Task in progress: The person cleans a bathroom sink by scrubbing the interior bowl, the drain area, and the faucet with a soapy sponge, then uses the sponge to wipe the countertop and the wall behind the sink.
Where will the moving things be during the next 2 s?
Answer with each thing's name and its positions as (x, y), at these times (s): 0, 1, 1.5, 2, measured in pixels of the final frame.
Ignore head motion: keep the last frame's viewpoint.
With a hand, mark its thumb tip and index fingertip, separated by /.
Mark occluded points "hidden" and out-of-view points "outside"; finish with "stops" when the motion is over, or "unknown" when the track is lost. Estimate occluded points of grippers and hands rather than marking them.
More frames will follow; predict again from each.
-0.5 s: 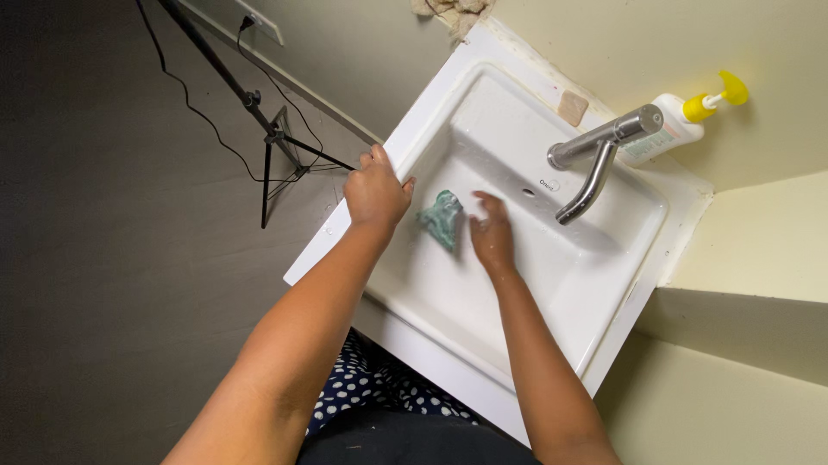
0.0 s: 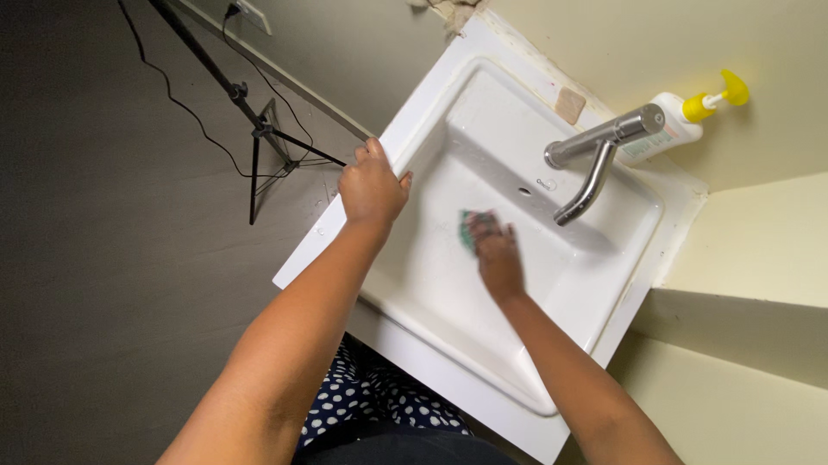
green soapy sponge: (476, 230) (452, 227) (531, 224) (472, 193)
right hand: (485, 239)/(473, 220) (437, 249)/(457, 212) (484, 243)/(508, 213) (478, 226)/(465, 195)

